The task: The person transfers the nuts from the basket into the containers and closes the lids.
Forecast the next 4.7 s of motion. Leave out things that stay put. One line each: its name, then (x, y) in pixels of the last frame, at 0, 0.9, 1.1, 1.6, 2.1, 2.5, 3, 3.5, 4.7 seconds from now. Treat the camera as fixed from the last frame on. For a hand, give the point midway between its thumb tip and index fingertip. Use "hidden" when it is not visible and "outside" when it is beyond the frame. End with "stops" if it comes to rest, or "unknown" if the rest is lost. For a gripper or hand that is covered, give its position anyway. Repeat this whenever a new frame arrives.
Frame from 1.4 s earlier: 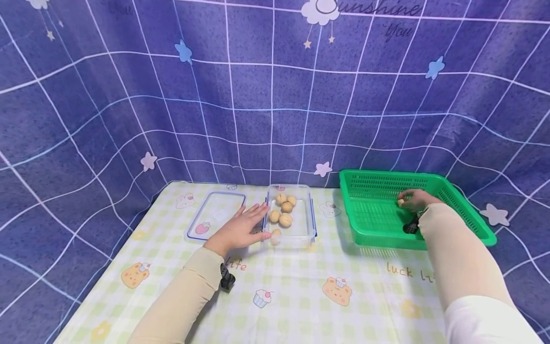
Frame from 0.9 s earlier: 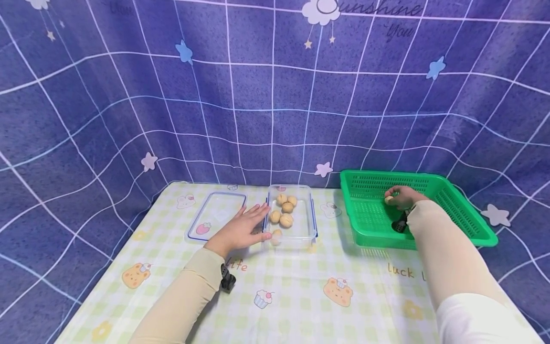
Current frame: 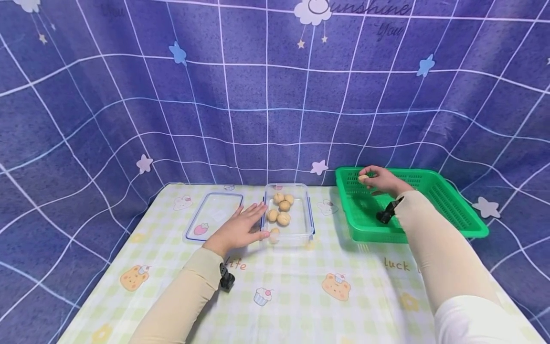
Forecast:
tan walnut: (363, 178) (346, 170) (339, 169) (326, 166) (311, 169) (305, 174) hidden hidden hidden
left hand: (262, 219) (262, 219) (262, 220) (262, 219) (263, 219) (262, 219) (250, 213) (210, 207) (181, 200)
right hand: (354, 177) (337, 168) (330, 167) (317, 165) (302, 168) (299, 169) (293, 168) (271, 169) (233, 205)

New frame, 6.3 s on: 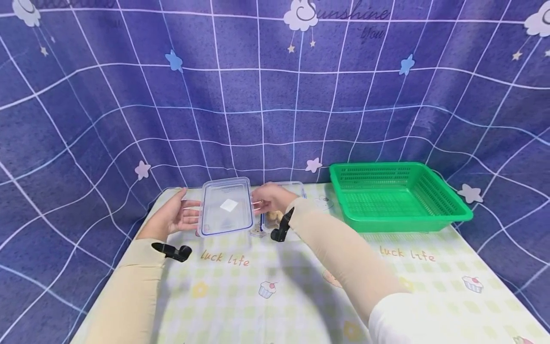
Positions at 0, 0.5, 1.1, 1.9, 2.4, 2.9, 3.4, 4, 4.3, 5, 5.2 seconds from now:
clear plastic lid with blue rim: (227, 205) (254, 197) (276, 195) (288, 194) (289, 192) (291, 187) (290, 182) (286, 174) (285, 176) (285, 184) (284, 187)
left hand: (189, 196) (215, 187) (236, 184) (249, 182) (250, 181) (252, 178) (252, 174) (248, 172) (249, 175) (253, 180) (253, 182)
right hand: (246, 199) (273, 180) (291, 184) (304, 188) (305, 184) (308, 178) (308, 178) (306, 176) (306, 173) (303, 182) (302, 187)

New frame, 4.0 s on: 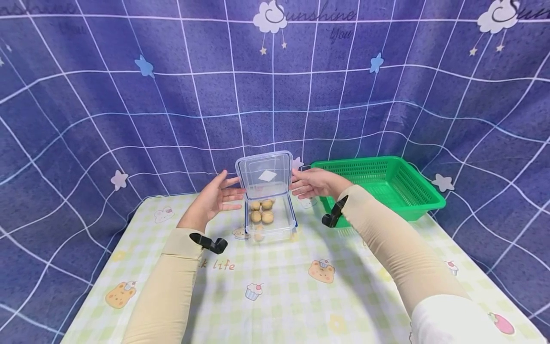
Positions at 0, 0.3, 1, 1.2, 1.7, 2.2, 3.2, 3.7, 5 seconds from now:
clear plastic lid with blue rim: (266, 175) (265, 176) (266, 185) (265, 187) (267, 195) (269, 199) (268, 204) stops
left hand: (228, 175) (229, 178) (233, 183) (234, 184) (232, 190) (238, 199) (250, 205) (253, 204) (240, 210)
right hand: (286, 176) (286, 173) (283, 182) (283, 187) (283, 196) (283, 200) (274, 199) (273, 198) (282, 202)

